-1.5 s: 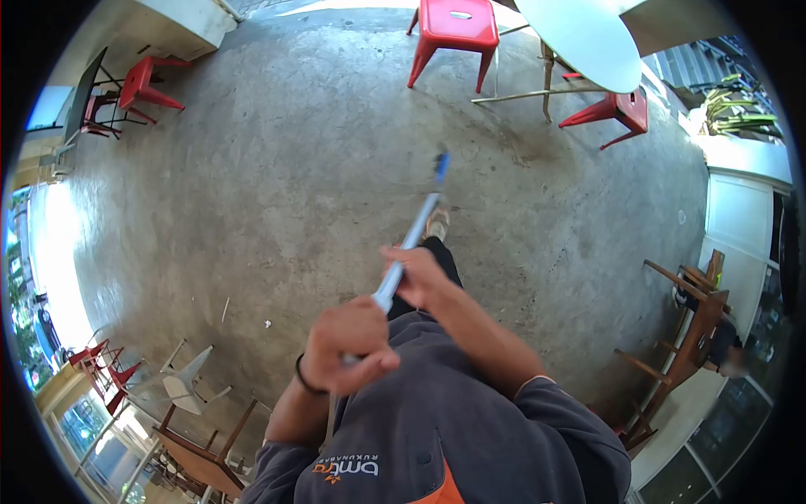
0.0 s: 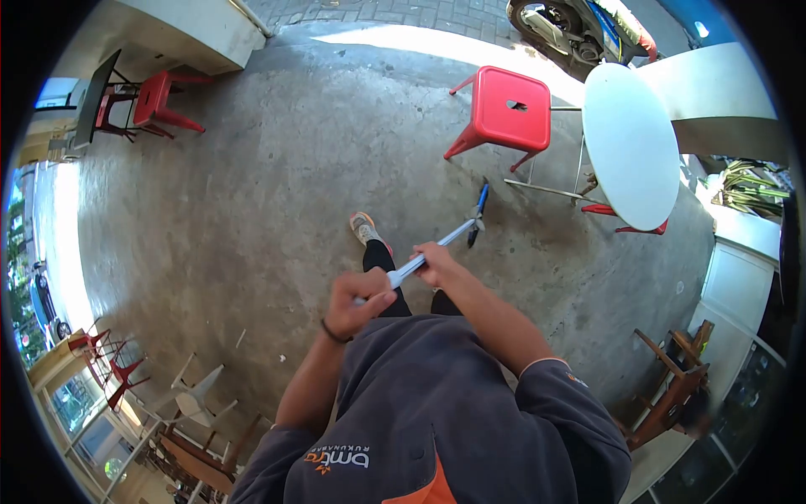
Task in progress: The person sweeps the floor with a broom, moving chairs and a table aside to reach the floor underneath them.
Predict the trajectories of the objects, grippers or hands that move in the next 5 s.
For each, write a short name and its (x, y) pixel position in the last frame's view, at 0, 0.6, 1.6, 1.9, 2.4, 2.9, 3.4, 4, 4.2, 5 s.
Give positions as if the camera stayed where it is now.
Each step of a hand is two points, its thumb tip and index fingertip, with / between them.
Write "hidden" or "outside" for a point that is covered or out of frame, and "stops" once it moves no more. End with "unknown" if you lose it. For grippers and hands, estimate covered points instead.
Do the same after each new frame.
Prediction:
blue broom with white handle: (438, 247) (240, 137) (292, 15) outside outside (583, 46) (533, 35) (305, 40) (278, 33) (315, 30)
left hand: (394, 298)/(372, 306) (191, 177)/(187, 192) (279, 2)/(272, 11) outside outside (418, 4)/(407, 3) (353, 29)/(340, 36) (247, 126)/(243, 137) (245, 166)/(247, 178) (306, 205)/(311, 224)
right hand: (415, 246)/(415, 248) (252, 162)/(255, 162) (277, 56)/(280, 54) (254, 28)/(260, 26) outside (572, 47)/(570, 47) (516, 44)/(520, 52) (319, 52)/(328, 55) (300, 35)/(305, 40) (332, 29)/(341, 30)

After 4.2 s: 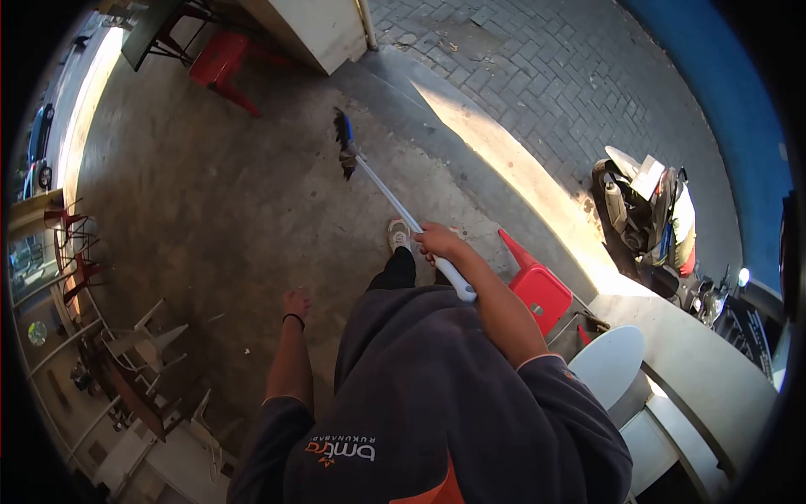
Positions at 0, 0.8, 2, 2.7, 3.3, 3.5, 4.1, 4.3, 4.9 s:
blue broom with white handle: (393, 202) (428, 209) (353, 105) (180, 166) (252, 306) (283, 318) (175, 194) (157, 182) (260, 344)
left hand: (302, 287)/(299, 291) (343, 343)/(339, 350) (237, 273)/(242, 278) (272, 305)/(284, 313) (337, 344)/(351, 342) (353, 364)/(365, 362) (361, 305)/(377, 302) (337, 310)/(354, 308) (325, 342)/(341, 340)
right hand: (413, 236)/(415, 240) (444, 234)/(451, 236) (360, 125)/(369, 126) (193, 160)/(201, 155) (251, 268)/(255, 250) (269, 285)/(270, 271) (167, 180)/(169, 172) (149, 164)/(152, 157) (242, 322)/(241, 313)

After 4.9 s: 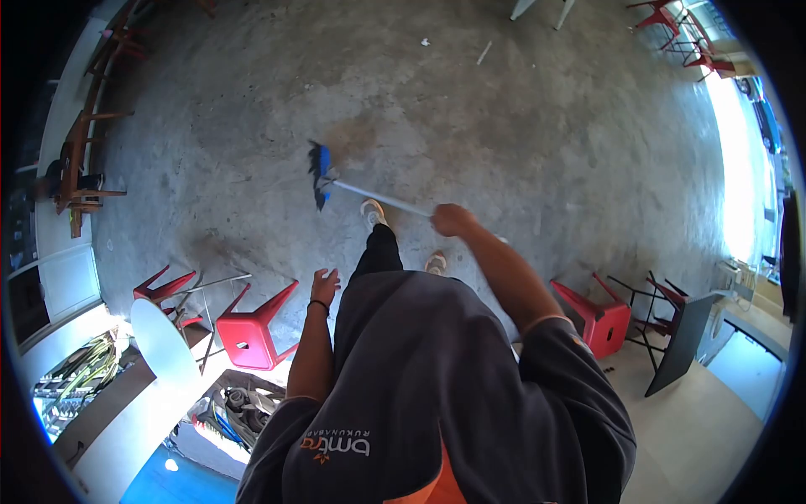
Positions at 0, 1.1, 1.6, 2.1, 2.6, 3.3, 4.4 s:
blue broom with white handle: (397, 204) (525, 160) (317, 98) (429, 67) (544, 55) outside (546, 17)
left hand: (337, 269)/(328, 270) (260, 190)/(258, 197) (261, 191)/(259, 197) (256, 164)/(258, 176) (262, 87)/(260, 96) (257, 17)/(258, 24) outside/(297, 1)
right hand: (433, 222)/(441, 223) (552, 177)/(565, 188) (343, 104)/(354, 108) (466, 79)/(474, 87) (555, 63)/(560, 67) outside (549, 20)/(553, 26)

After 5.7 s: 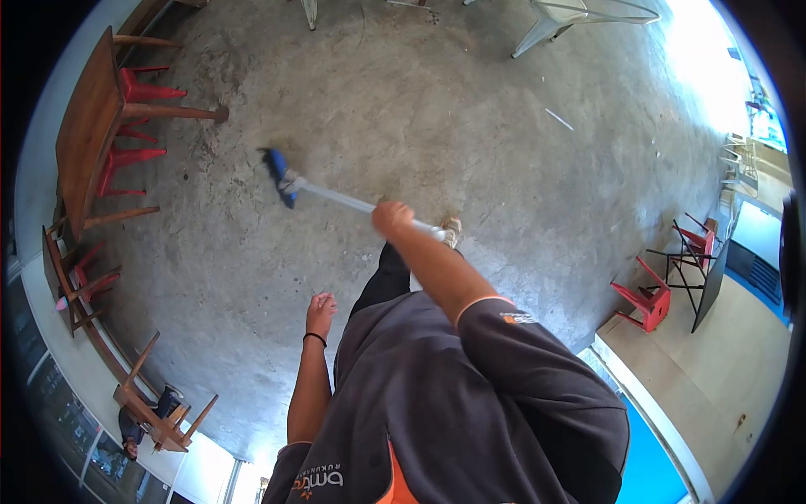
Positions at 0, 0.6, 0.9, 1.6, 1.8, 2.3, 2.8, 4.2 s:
blue broom with white handle: (355, 204) (591, 185) (627, 196) (389, 195) (352, 181) (555, 136) (648, 147) (586, 64)
left hand: (330, 295)/(329, 295) (325, 262)/(324, 263) (336, 250)/(333, 253) (317, 267)/(318, 269) (317, 281)/(319, 283) (325, 205)/(323, 214) (345, 150)/(341, 160) (361, 64)/(354, 78)
right hand: (379, 218)/(386, 217) (604, 205)/(608, 207) (640, 216)/(643, 219) (424, 213)/(429, 210) (385, 193)/(386, 193) (590, 163)/(596, 169) (663, 171)/(663, 176) (616, 84)/(621, 93)

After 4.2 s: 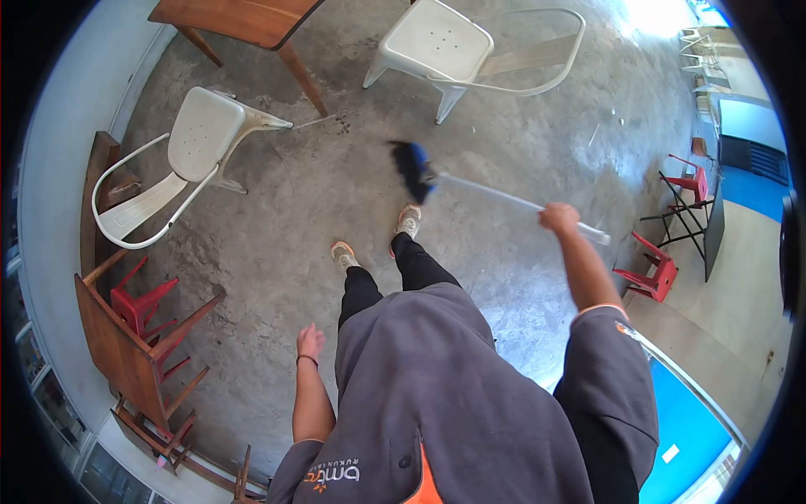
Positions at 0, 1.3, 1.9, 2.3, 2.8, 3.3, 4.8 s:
blue broom with white handle: (504, 197) (330, 261) (536, 200) (586, 201) (360, 165) (354, 170) (411, 122)
left hand: (312, 322)/(313, 326) (260, 336)/(263, 335) (289, 315)/(293, 317) (286, 268)/(283, 269) (215, 220)/(204, 225) (214, 287)/(210, 295) (229, 254)/(225, 262)
right hand: (540, 214)/(549, 215) (360, 272)/(368, 268) (561, 222)/(563, 220) (612, 215)/(616, 215) (410, 180)/(431, 183) (395, 186)/(403, 186) (446, 121)/(458, 123)

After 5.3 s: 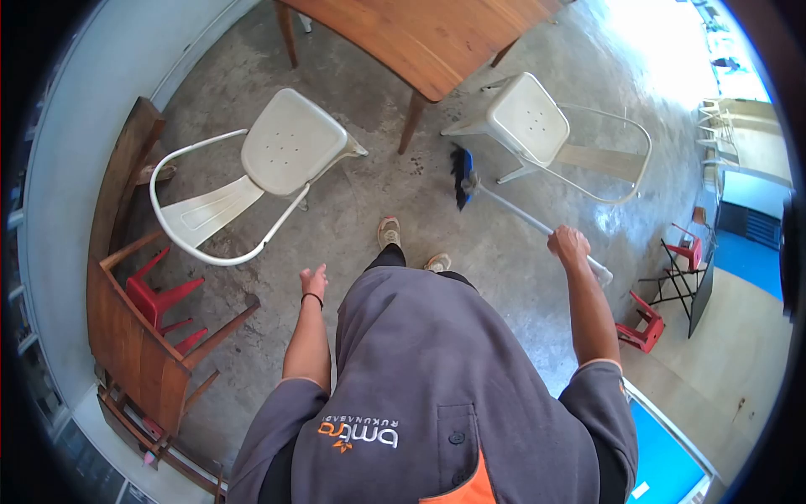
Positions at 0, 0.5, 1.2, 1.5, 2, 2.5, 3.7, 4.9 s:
blue broom with white handle: (526, 218) (488, 292) (417, 264) (418, 223) (444, 201) (432, 183) (426, 182) (277, 188)
white metal armchair: (268, 166) (268, 166) (259, 169) (270, 135) (278, 113) (307, 70) (309, 63) (294, 72)
left hand: (323, 265)/(308, 269) (202, 272)/(195, 268) (185, 232)/(187, 216) (204, 147)/(195, 130) (213, 125)/(206, 114) (259, 59)/(254, 51) (266, 66)/(264, 66) (210, 320)/(213, 319)
right hand: (553, 236)/(560, 240) (519, 306)/(531, 312) (436, 311)/(445, 328) (452, 257)/(457, 278) (475, 231)/(480, 252) (462, 218)/(465, 239) (464, 222)/(476, 245) (303, 229)/(315, 235)

